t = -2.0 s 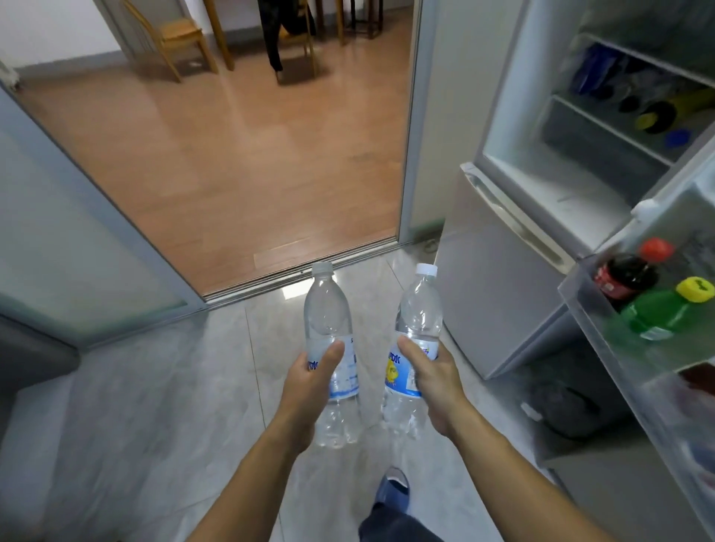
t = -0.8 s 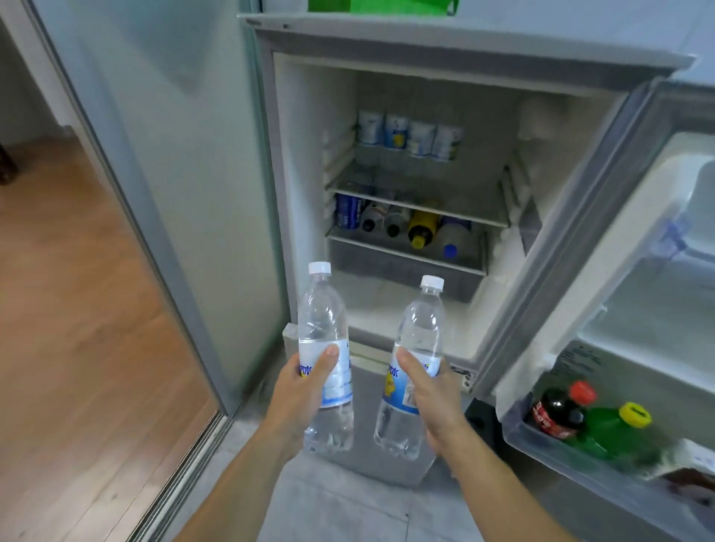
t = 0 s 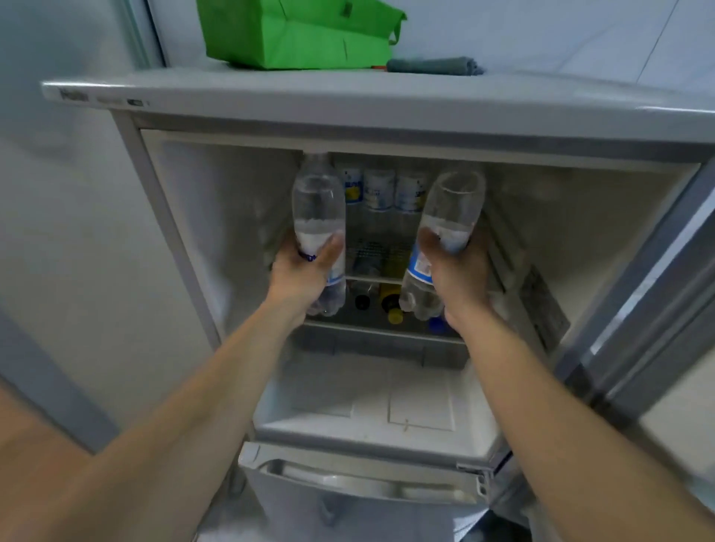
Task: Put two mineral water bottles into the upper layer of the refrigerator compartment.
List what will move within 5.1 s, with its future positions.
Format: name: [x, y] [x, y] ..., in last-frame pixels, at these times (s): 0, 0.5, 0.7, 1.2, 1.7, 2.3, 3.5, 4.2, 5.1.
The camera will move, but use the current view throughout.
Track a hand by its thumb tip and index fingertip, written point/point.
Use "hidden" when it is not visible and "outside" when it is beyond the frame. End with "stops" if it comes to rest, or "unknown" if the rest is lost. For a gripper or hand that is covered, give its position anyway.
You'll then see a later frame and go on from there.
clear water bottle with white cap: [320, 235] [316, 195] [318, 193] [319, 197] [317, 191] [312, 194] hidden hidden hidden
clear water bottle with white cap: [441, 240] [442, 204] [443, 200] [443, 200] [441, 200] [437, 199] hidden hidden hidden
left hand: [338, 236]/[323, 231] [333, 200]/[318, 192] [333, 194]/[316, 186] [336, 211]/[306, 188] [329, 203]/[302, 182] [327, 219]/[297, 207] outside outside outside
right hand: [421, 231]/[445, 218] [427, 199]/[461, 187] [428, 190]/[471, 178] [425, 208]/[461, 197] [424, 214]/[457, 203] [428, 224]/[440, 219] outside unknown

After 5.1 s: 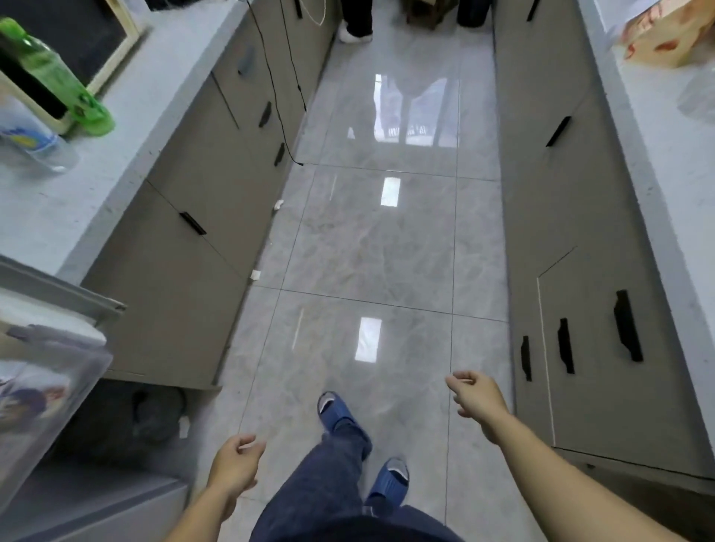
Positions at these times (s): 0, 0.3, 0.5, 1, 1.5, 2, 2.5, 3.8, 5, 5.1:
clear water bottle with white cap: hidden hidden hidden outside outside outside outside outside [45, 242] [66, 236]
clear water bottle with white cap: hidden hidden hidden outside outside outside outside outside [78, 177] [97, 176]
left hand: [261, 443]/[255, 442] [260, 415]/[255, 418] [253, 364]/[252, 369] [239, 274]/[237, 274] [230, 265]/[229, 271] [108, 237]/[103, 239] outside outside [5, 172]/[12, 199] [13, 159]/[42, 188]
right hand: [448, 379]/[452, 379] [413, 311]/[419, 314] [402, 282]/[407, 286] [383, 227]/[390, 228] [299, 173]/[304, 175] [133, 164]/[131, 163] outside outside [27, 132]/[34, 151] [45, 125]/[58, 157]

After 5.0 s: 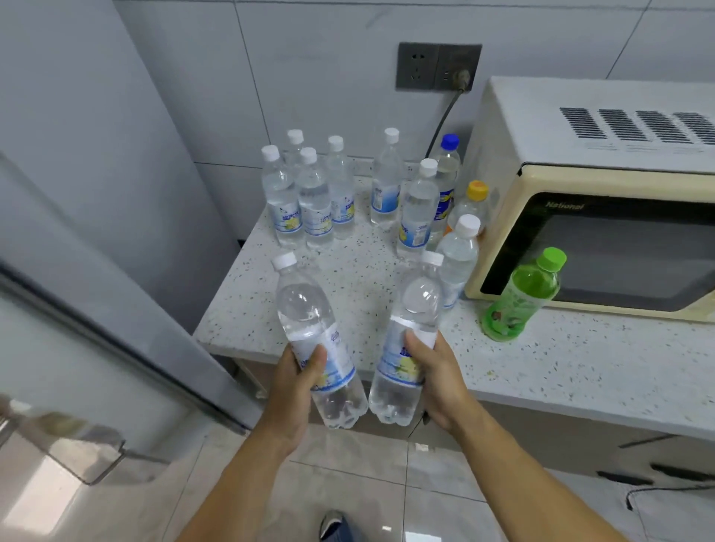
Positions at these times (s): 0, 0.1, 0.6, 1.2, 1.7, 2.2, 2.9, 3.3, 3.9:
clear water bottle with white cap: [320, 342] [322, 365] outside outside outside outside outside outside outside
clear water bottle with white cap: [408, 340] [414, 358] [369, 473] outside outside outside outside outside outside
left hand: [327, 346]/[326, 334] [326, 367]/[338, 361] outside outside outside outside outside outside outside
right hand: [400, 333]/[397, 325] [415, 347]/[395, 351] [363, 478]/[344, 483] outside outside outside outside outside outside

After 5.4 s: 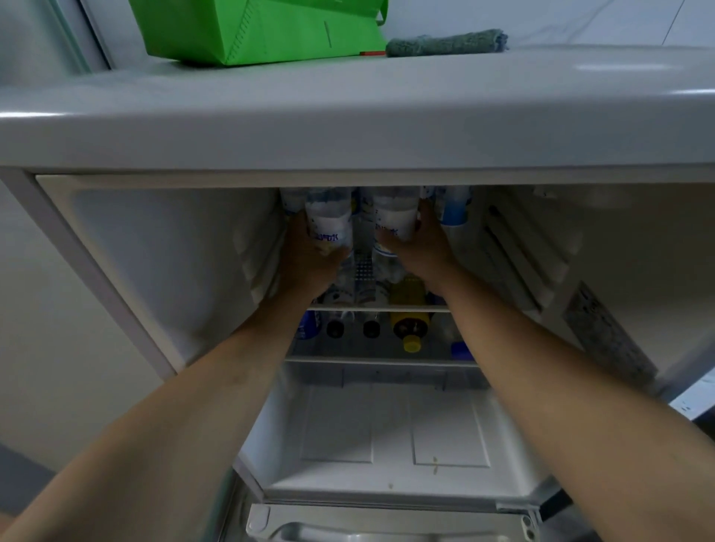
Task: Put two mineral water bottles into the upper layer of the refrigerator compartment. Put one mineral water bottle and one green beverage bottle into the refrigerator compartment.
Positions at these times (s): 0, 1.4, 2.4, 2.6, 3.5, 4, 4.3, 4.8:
clear water bottle with white cap: [331, 232] [336, 215] hidden hidden hidden hidden hidden hidden
clear water bottle with white cap: [394, 229] [378, 216] hidden hidden hidden hidden hidden hidden
left hand: [350, 245]/[319, 212] [328, 257]/[338, 252] outside outside outside outside outside outside
right hand: [376, 229]/[403, 202] [401, 251]/[401, 240] outside outside unknown

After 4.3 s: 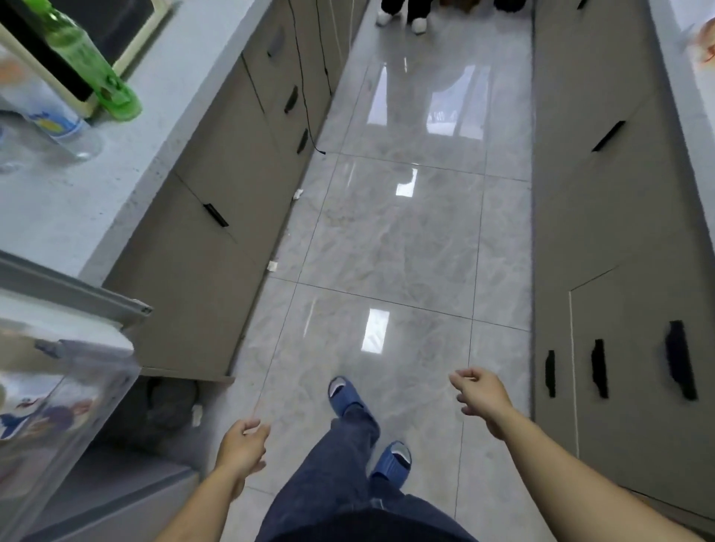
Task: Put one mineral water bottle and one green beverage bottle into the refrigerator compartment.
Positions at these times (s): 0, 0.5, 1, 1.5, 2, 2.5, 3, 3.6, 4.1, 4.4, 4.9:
clear water bottle with white cap: [45, 110] [45, 110] [45, 110] [45, 110] [45, 110] [32, 105] [53, 131] [170, 214] [288, 352] [383, 494] outside
green beverage bottle with green cap: [85, 61] [85, 61] [85, 61] [85, 61] [85, 61] [88, 63] [105, 65] [159, 137] [222, 278] [284, 401] outside
left hand: [264, 428]/[260, 425] [261, 341]/[258, 344] [231, 267]/[229, 266] [175, 209]/[168, 211] [71, 124]/[43, 134] [60, 86]/[15, 110] [80, 105]/[43, 124] [162, 191]/[170, 205] [272, 348]/[277, 335] [376, 496]/[360, 476] outside
right hand: [451, 376]/[454, 379] [411, 273]/[415, 277] [371, 220]/[378, 221] [231, 129]/[231, 130] [101, 78]/[109, 56] [82, 81]/[83, 55] [104, 82]/[96, 60] [151, 130]/[154, 151] [206, 282]/[225, 301] [276, 419]/[293, 424] outside

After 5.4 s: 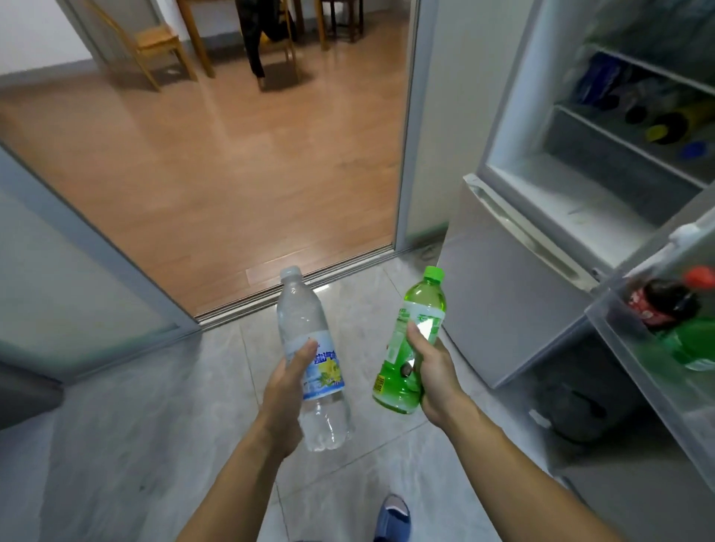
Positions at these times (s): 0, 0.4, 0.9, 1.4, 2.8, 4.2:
clear water bottle with white cap: [312, 360] [354, 250] [441, 148] [577, 72] outside outside
green beverage bottle with green cap: [410, 341] [442, 265] [523, 175] [695, 83] outside outside
left hand: [325, 345]/[333, 355] [361, 239]/[369, 253] [449, 133]/[456, 156] [596, 60]/[588, 74] outside [695, 32]/outside
right hand: [402, 326]/[394, 330] [435, 250]/[433, 258] [514, 164]/[525, 167] [684, 70]/[705, 76] outside outside

